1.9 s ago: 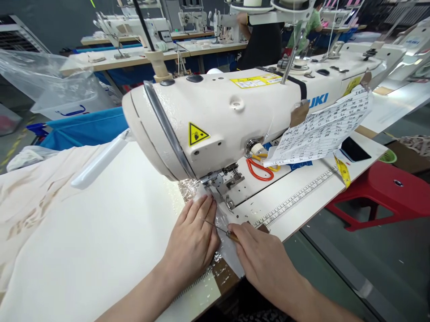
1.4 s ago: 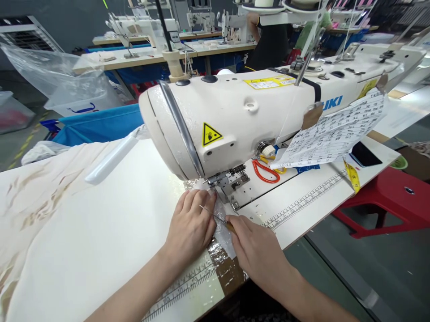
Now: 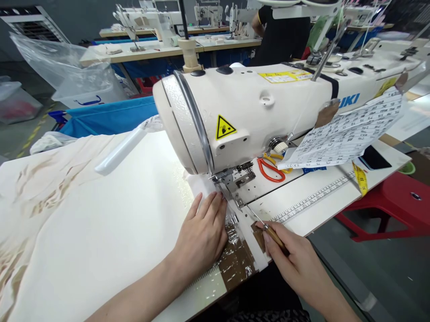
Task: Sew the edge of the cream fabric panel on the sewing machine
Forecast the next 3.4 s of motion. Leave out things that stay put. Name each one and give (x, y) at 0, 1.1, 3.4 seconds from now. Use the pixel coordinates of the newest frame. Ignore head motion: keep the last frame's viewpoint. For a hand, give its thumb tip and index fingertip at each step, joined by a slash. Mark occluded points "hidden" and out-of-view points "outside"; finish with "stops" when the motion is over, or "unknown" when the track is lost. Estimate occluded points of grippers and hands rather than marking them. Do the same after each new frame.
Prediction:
wooden-handled awl: (264, 226) (231, 227) (227, 230)
cream fabric panel: (210, 193) (196, 183) (181, 158)
left hand: (224, 222)/(227, 200) (219, 209)/(220, 191) outside
right hand: (268, 235)/(255, 229) (230, 229)/(221, 218) (216, 250)/(216, 233)

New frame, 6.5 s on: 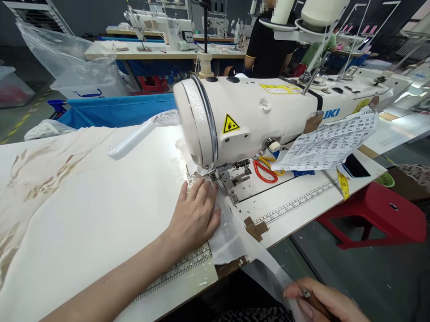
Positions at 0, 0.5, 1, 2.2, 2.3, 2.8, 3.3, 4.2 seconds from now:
wooden-handled awl: hidden hidden (280, 267) (253, 255) (252, 252) (247, 251) (248, 241) (227, 240)
cream fabric panel: (232, 234) (233, 227) (236, 222) (228, 243) (227, 241) (226, 233) (228, 223) (218, 225)
left hand: (219, 207)/(216, 187) (220, 211)/(220, 192) (221, 211)/(221, 193) (212, 205)/(216, 188) (212, 203)/(216, 187) (215, 204)/(218, 188) (217, 207)/(221, 191) (213, 185)/(212, 186)

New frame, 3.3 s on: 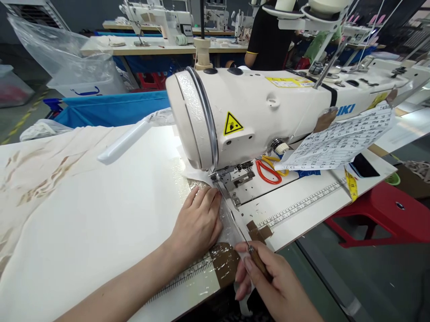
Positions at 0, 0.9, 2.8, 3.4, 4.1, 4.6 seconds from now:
wooden-handled awl: (251, 250) (229, 250) (246, 239) (252, 252) (259, 266) (259, 242)
cream fabric panel: (230, 229) (219, 232) (238, 231) (246, 247) (237, 253) (241, 253)
left hand: (218, 212)/(222, 193) (213, 188)/(213, 188) (210, 198)/(218, 191) (209, 208)/(222, 194) (205, 206)/(220, 192) (209, 198)/(222, 191)
right hand: (244, 255)/(234, 253) (231, 263)/(214, 247) (250, 245)/(241, 241) unknown

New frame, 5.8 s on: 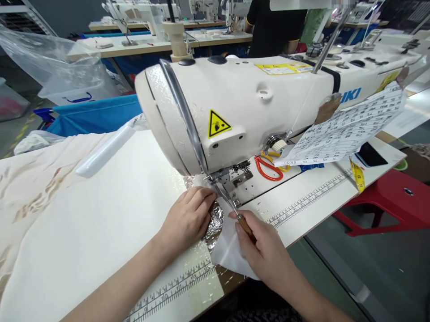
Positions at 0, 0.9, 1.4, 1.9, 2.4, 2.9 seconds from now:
wooden-handled awl: (240, 218) (201, 277) (234, 208) (231, 206) stops
cream fabric panel: (228, 240) (210, 227) (217, 222) stops
left hand: (209, 206)/(218, 198) (212, 193)/(212, 196) (210, 186)/(211, 191) stops
right hand: (238, 225)/(231, 224) (213, 278)/(193, 260) (241, 215)/(233, 204) (235, 212)/(229, 203) stops

